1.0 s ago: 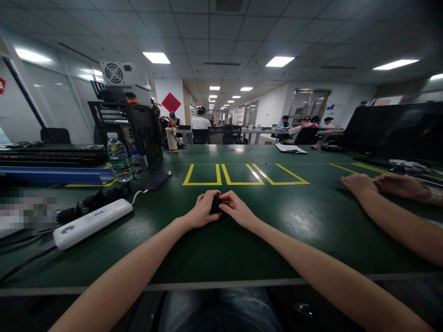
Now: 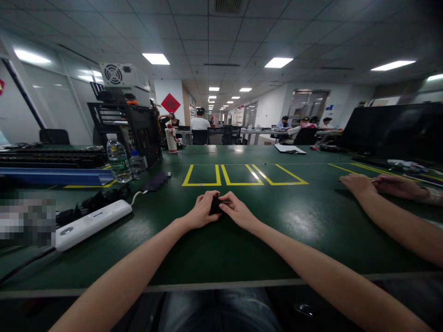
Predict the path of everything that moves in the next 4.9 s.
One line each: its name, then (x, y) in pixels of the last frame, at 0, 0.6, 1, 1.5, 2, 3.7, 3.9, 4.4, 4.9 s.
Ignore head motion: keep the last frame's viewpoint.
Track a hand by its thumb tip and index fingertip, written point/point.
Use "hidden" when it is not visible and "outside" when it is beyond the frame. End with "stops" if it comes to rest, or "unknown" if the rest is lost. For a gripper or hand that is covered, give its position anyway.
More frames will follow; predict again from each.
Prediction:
small black device: (215, 205) (215, 205) (215, 205) (215, 205) (215, 203) (112, 244) (172, 215) (213, 203) (212, 205)
left hand: (220, 215)/(222, 195) (219, 215)/(222, 195) (218, 215)/(222, 195) (219, 215)/(222, 195) (219, 210)/(217, 193) (123, 248)/(121, 213) (179, 225)/(178, 194) (219, 215)/(220, 189) (219, 216)/(220, 192)
right hand: (222, 206)/(219, 200) (221, 208)/(219, 200) (222, 211)/(220, 201) (223, 210)/(219, 201) (225, 208)/(223, 197) (118, 245)/(130, 221) (176, 218)/(180, 203) (218, 206)/(218, 194) (219, 209)/(219, 194)

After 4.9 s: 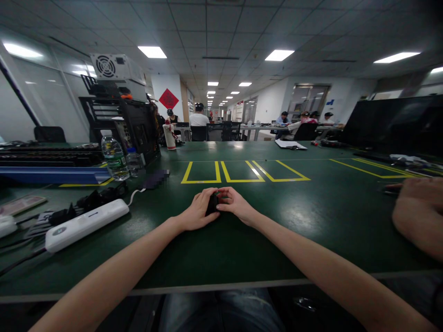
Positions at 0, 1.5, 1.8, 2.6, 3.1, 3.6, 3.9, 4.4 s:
right hand: (219, 207)/(219, 192) (217, 206)/(218, 200) stops

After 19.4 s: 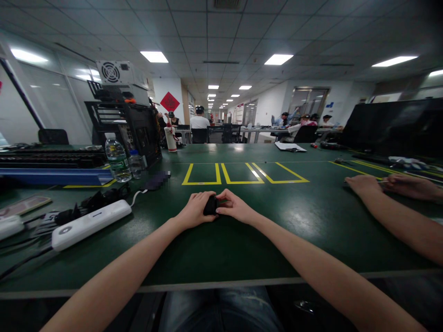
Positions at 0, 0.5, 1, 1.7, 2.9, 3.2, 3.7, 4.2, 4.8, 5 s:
small black device: (211, 206) (211, 206) (211, 206) (211, 205) (210, 197) (211, 195) (211, 197) (210, 200) stops
left hand: (217, 217)/(218, 195) (216, 217)/(218, 195) (217, 217)/(218, 195) (216, 217)/(217, 195) (214, 208)/(217, 187) (211, 208)/(217, 185) (213, 208)/(217, 187) (215, 212)/(217, 191) stops
right hand: (218, 212)/(218, 201) (218, 209)/(217, 199) (218, 206)/(217, 199) (217, 207)/(217, 199) (217, 196)/(216, 190) (218, 199)/(216, 189) (216, 199)/(215, 190) (217, 205)/(216, 194) stops

